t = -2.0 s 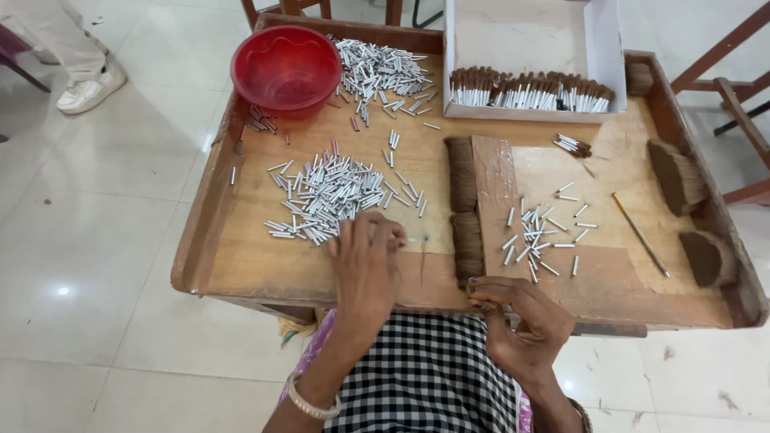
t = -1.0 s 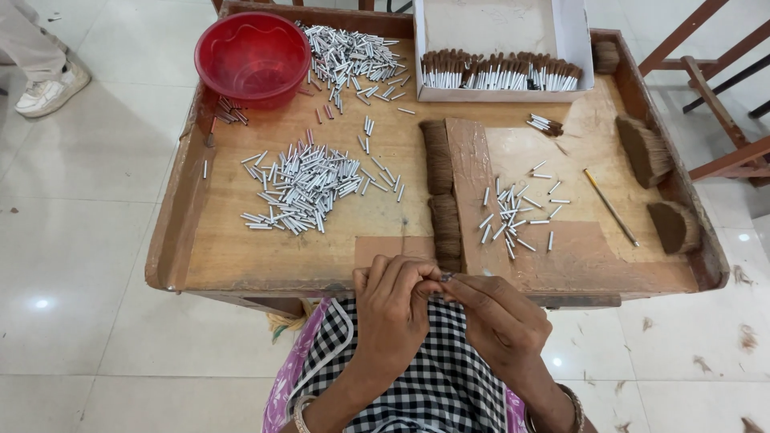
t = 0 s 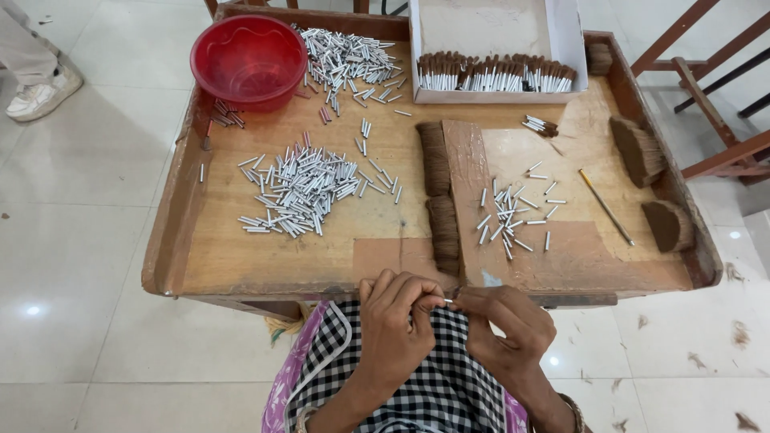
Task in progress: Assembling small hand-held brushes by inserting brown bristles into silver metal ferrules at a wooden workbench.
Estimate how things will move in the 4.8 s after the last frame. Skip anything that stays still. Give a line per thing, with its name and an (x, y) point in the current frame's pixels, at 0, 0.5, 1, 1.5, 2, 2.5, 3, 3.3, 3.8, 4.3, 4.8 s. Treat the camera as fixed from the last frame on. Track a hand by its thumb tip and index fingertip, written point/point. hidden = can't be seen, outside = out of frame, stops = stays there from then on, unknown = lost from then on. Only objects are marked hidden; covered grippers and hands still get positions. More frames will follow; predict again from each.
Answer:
silver metal ferrule: hidden hidden hidden hidden hidden hidden (451, 291) (450, 289) (435, 287) (431, 288) (428, 290)
silver metal ferrule: (397, 195) (397, 195) (397, 195) (397, 195) (397, 195) (403, 203) (413, 224) stops
tuft of brown bristles: hidden hidden (447, 252) (458, 279) (456, 290) (468, 279) (462, 294) hidden hidden hidden hidden
left hand: (435, 290)/(431, 299) (442, 290)/(424, 241) (442, 258)/(441, 245) (451, 273)/(448, 267) (449, 289)/(448, 287) (396, 207)/(390, 202) (441, 286)/(442, 284) (436, 283)/(435, 285) (422, 281)/(422, 279) (424, 286)/(421, 282) (407, 290)/(413, 285)
right hand: (479, 298)/(464, 295) (453, 261)/(454, 250) (455, 258)/(457, 252) (463, 285)/(475, 254) (460, 287)/(456, 275) (487, 269)/(480, 263) (468, 289)/(470, 283) (479, 286)/(471, 279) (457, 294)/(445, 277) (450, 280)/(439, 274) (446, 287)/(438, 281)

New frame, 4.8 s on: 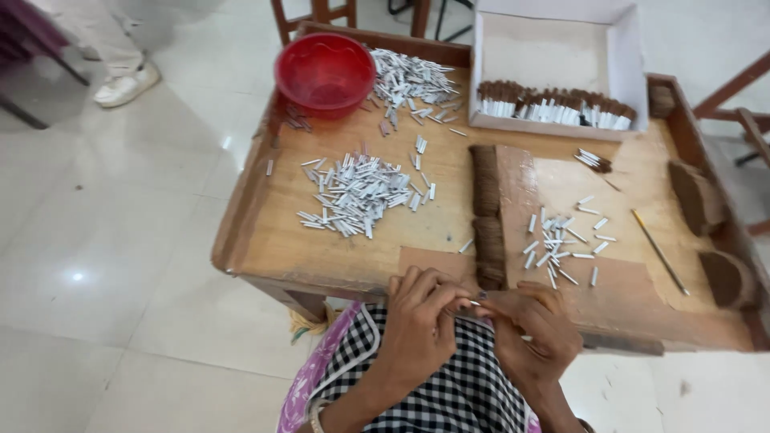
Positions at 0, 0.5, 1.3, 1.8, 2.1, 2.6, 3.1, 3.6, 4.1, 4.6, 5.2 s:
silver metal ferrule: (474, 303) (470, 312) (478, 318) hidden hidden hidden hidden hidden hidden hidden hidden
silver metal ferrule: (466, 245) (466, 245) (466, 245) (466, 245) (466, 245) (466, 245) (466, 245) (466, 245) (499, 291) (495, 296) (479, 289)
tuft of brown bristles: hidden hidden hidden hidden (485, 266) (498, 284) (502, 300) (507, 299) (507, 302) hidden hidden
left hand: (453, 301)/(461, 296) (447, 310)/(456, 306) (463, 314)/(470, 317) (488, 312)/(475, 262) (480, 279)/(481, 253) (486, 271)/(494, 248) (495, 295)/(493, 293) (483, 266)/(485, 258) (482, 290)/(488, 288) (474, 290)/(479, 293) (466, 292)/(470, 285)
right hand: (492, 304)/(486, 296) (484, 306)/(482, 302) (503, 320)/(493, 317) (503, 280)/(504, 270) (492, 271)/(496, 264) (512, 289)/(515, 282) (534, 299)/(523, 291) (535, 291)/(523, 284) (518, 298)/(516, 292) (519, 304)/(514, 291) (506, 302)/(492, 284)

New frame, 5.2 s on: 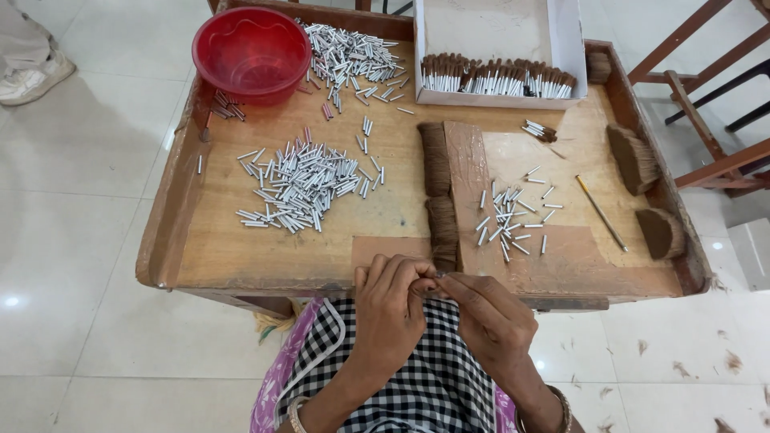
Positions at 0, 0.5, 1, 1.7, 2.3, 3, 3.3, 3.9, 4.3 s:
silver metal ferrule: (434, 280) (436, 281) (444, 294) (442, 308) hidden hidden hidden hidden hidden
tuft of brown bristles: hidden hidden hidden hidden (444, 254) (461, 278) (452, 284) (435, 285) (438, 283)
left hand: (423, 282)/(426, 276) (420, 287)/(427, 286) (427, 293)/(430, 290) (428, 304)/(432, 305) (438, 271)/(438, 241) (448, 273)/(447, 266) (440, 277)/(447, 281) (320, 232)/(303, 225) (341, 241)/(337, 231)
right hand: (463, 288)/(448, 273) (450, 298)/(446, 289) (457, 296)/(454, 285) (467, 308)/(457, 306) (450, 262)/(452, 254) (469, 280)/(475, 257) (482, 282)/(470, 272) (454, 284)/(438, 272) (454, 280)/(447, 274)

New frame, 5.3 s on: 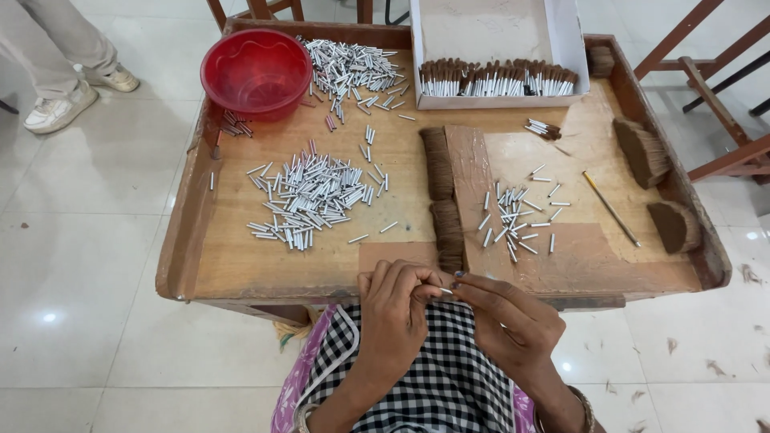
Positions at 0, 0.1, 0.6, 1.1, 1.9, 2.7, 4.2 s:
silver metal ferrule: (446, 291) (443, 288) (438, 285) (454, 308) hidden hidden hidden
silver metal ferrule: (357, 238) (357, 238) (357, 238) (357, 238) (357, 238) (357, 238) (438, 285)
tuft of brown bristles: hidden hidden hidden hidden (451, 255) (463, 288) hidden
left hand: (429, 287)/(429, 284) (428, 285)/(429, 282) (425, 287)/(428, 279) (433, 304)/(439, 304) (446, 266)/(441, 251) (452, 282)/(450, 282) (418, 280)/(421, 279)
right hand: (475, 290)/(466, 282) (469, 290)/(460, 276) (464, 295)/(450, 277) (481, 305)/(471, 304) (457, 262)/(462, 252) (478, 286)/(468, 279) (469, 284)/(454, 278)

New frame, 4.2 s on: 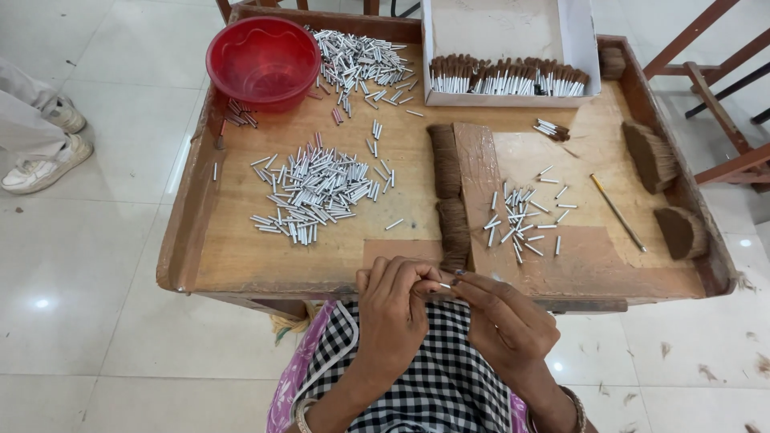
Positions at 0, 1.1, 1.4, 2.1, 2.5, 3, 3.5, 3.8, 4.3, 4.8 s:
silver metal ferrule: (444, 285) (452, 305) hidden hidden hidden hidden hidden hidden hidden hidden
silver metal ferrule: (393, 224) (393, 224) (393, 224) (393, 224) (393, 224) (393, 224) (442, 265) (459, 285) (452, 278) (445, 280)
tuft of brown bristles: hidden hidden hidden (460, 252) (471, 273) (468, 291) (457, 274) (470, 289) hidden hidden
left hand: (424, 280)/(428, 279) (437, 297)/(439, 302) (455, 302)/(439, 252) (452, 257)/(448, 242) (459, 267)/(456, 264) (466, 287)/(458, 284) (429, 263)/(433, 261) (445, 283)/(451, 279) (435, 271)/(435, 271) (426, 273)/(427, 275)
right hand: (477, 286)/(463, 279) (478, 306)/(466, 304) (491, 263)/(502, 247) (466, 262)/(469, 255) (483, 280)/(489, 247) (476, 287)/(475, 271) (480, 279)/(470, 271) (484, 282)/(479, 276) (480, 286)/(468, 264) (468, 289)/(454, 268)

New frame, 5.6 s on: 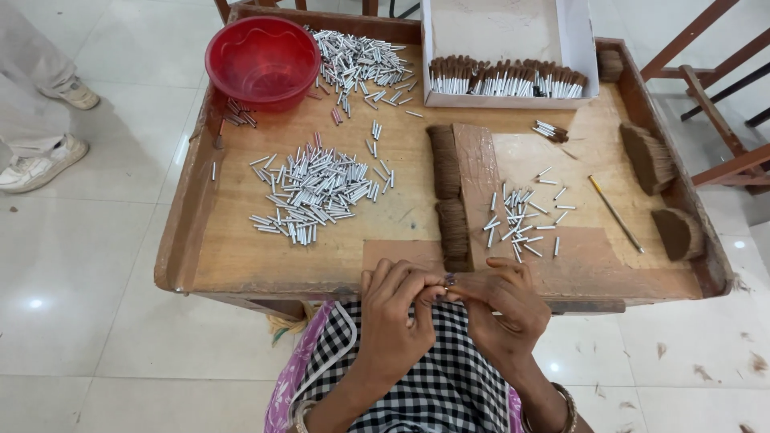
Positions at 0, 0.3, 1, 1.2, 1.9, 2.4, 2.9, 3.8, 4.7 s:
silver metal ferrule: (444, 289) (450, 294) (495, 251) hidden hidden hidden hidden hidden hidden
silver metal ferrule: hidden hidden hidden hidden hidden hidden hidden (450, 287) (433, 280)
tuft of brown bristles: hidden hidden hidden hidden (458, 255) (469, 281) (447, 289) (462, 291) hidden
left hand: (435, 286)/(435, 286) (438, 284)/(441, 291) (447, 280)/(447, 251) (458, 291)/(434, 240) (447, 256)/(447, 239) (462, 274)/(458, 273) (441, 289)/(438, 285) (441, 279)/(438, 281) (420, 279)/(426, 274)
right hand: (469, 283)/(457, 282) (475, 291)/(468, 288) (518, 258)/(516, 253) (464, 255)/(470, 244) (472, 260)/(469, 252) (477, 281)/(476, 264) (468, 283)/(457, 279) (468, 285)/(470, 281) (461, 289)/(444, 271)

